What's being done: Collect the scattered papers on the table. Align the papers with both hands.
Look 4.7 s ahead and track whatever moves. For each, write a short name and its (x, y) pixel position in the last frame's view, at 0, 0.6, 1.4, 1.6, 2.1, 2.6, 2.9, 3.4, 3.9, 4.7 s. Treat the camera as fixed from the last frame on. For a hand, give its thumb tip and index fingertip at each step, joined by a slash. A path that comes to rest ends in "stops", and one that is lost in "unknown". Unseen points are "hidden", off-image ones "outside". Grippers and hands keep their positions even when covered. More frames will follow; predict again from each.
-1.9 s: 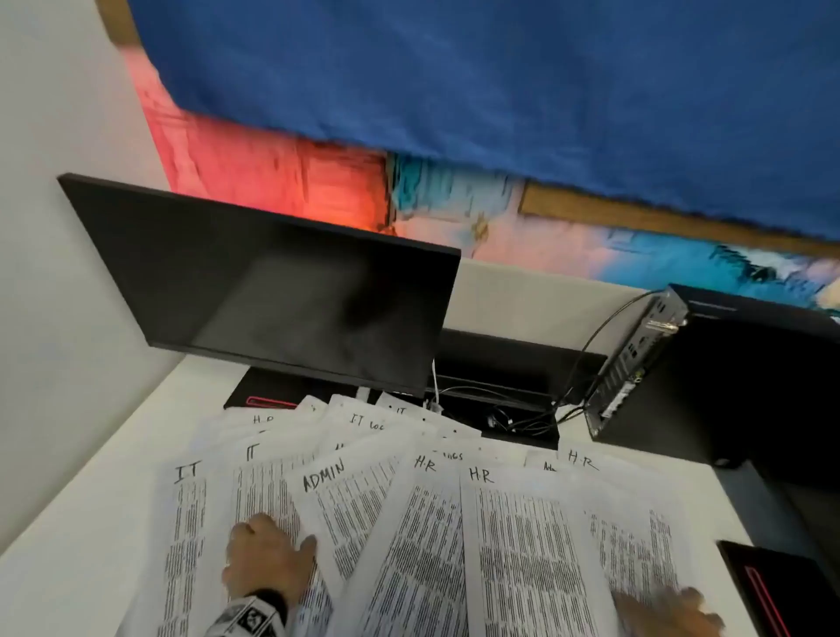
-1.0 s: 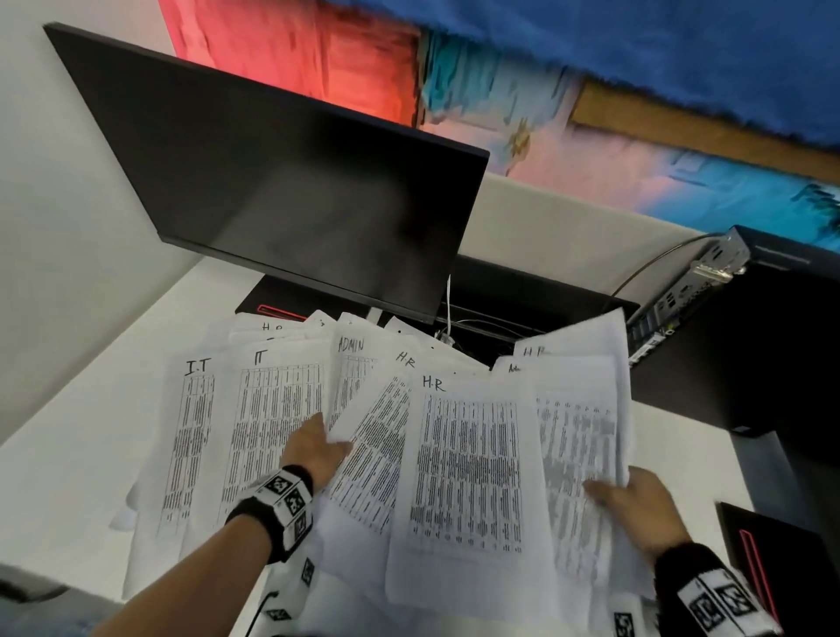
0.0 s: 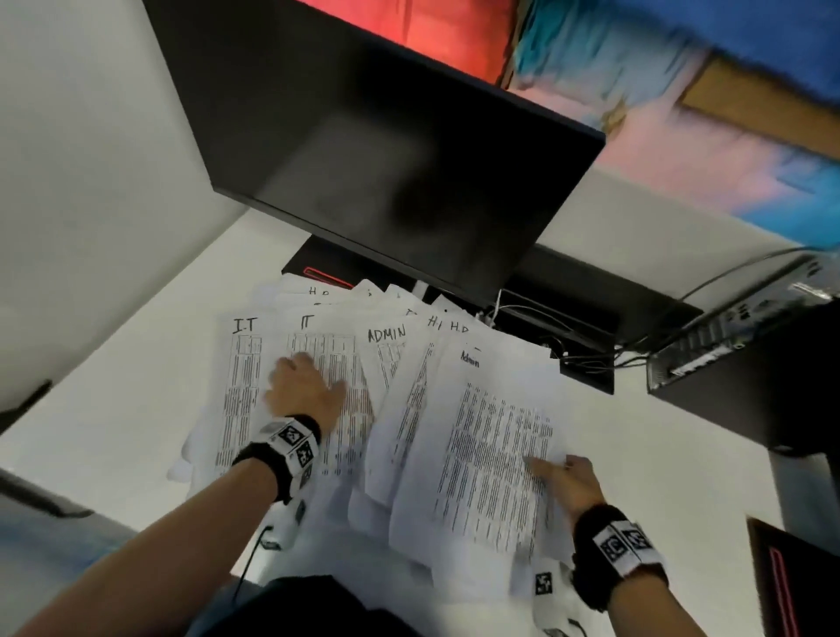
stack of printed white papers: (400, 427) (387, 412) (452, 447) (489, 443) (518, 398) (480, 357) (475, 344) (455, 352) (467, 346) (456, 276)
left hand: (345, 380)/(302, 366) (289, 355)/(232, 350) (387, 432)/(383, 408) (401, 429)/(405, 399) (412, 406)/(413, 349) (414, 348)/(397, 296) (410, 329)/(394, 278) (400, 328)/(390, 304) (408, 326)/(402, 291) (341, 255)/(359, 233)
right hand: (525, 463)/(546, 468) (501, 451)/(515, 452) (502, 471)/(506, 468) (554, 492)/(547, 472) (579, 452)/(565, 432) (500, 403)/(521, 365) (496, 374)/(521, 347) (463, 405)/(487, 364) (495, 373)/(515, 345) (534, 375)/(521, 358)

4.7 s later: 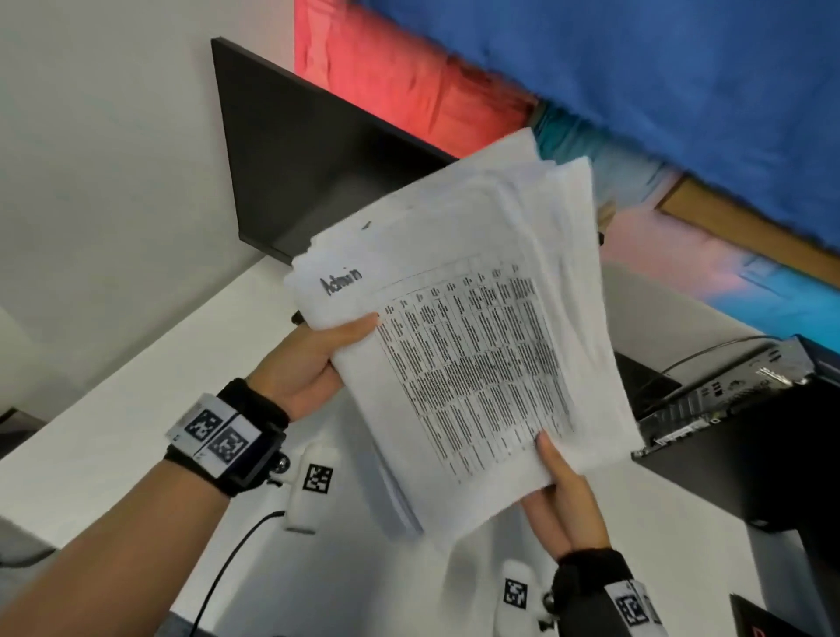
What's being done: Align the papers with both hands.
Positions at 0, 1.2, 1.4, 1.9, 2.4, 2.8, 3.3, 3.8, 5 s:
stack of printed white papers: (470, 341) (456, 413) (450, 417) (449, 413) (450, 412) (449, 416) (459, 410) (479, 387) (462, 411)
left hand: (373, 318)/(387, 297) (392, 366)/(365, 334) (389, 382)/(363, 353) (373, 332)/(363, 345) (360, 312)/(361, 331) (385, 378)/(352, 342) (389, 369)/(375, 345) (399, 365)/(387, 344) (381, 395)/(381, 378)
right hand: (537, 439)/(522, 420) (526, 462)/(545, 440) (515, 470)/(528, 449) (539, 431)/(555, 422) (580, 427)/(573, 417) (510, 481)/(560, 438) (534, 453)/(546, 433) (528, 452)/(545, 434) (532, 464)/(547, 446)

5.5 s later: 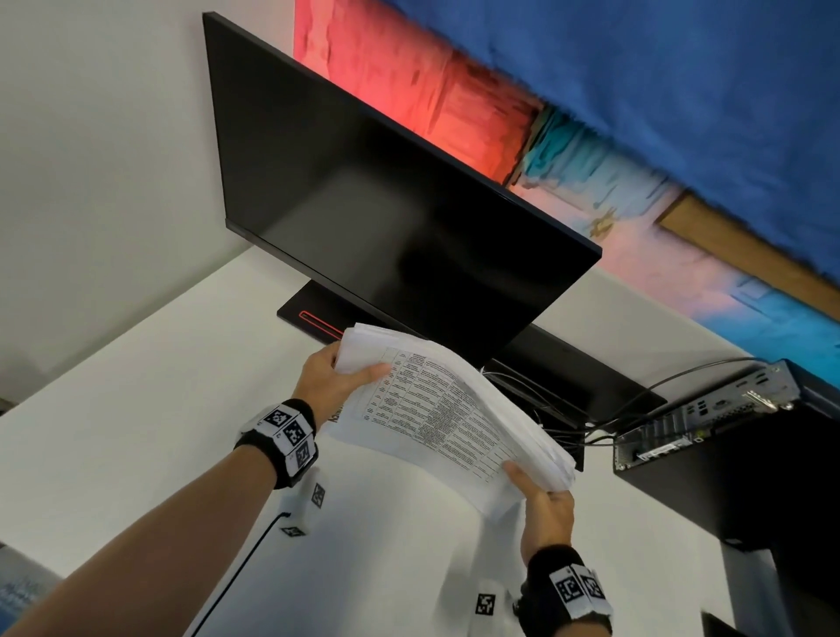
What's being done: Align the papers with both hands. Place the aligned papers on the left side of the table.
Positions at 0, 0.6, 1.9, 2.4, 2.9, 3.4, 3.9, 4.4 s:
stack of printed white papers: (446, 414) (452, 416) (448, 424) (454, 450) (460, 447) (452, 415) (452, 413) (470, 378)
left hand: (382, 364)/(370, 354) (382, 316)/(369, 346) (351, 391)/(356, 365) unknown
right hand: (503, 467)/(518, 453) (521, 457)/(582, 428) (511, 481)/(525, 468) (530, 498)/(523, 498) (531, 493)/(531, 487) (512, 473)/(524, 451) (501, 476)/(514, 453) (500, 434)/(573, 360)

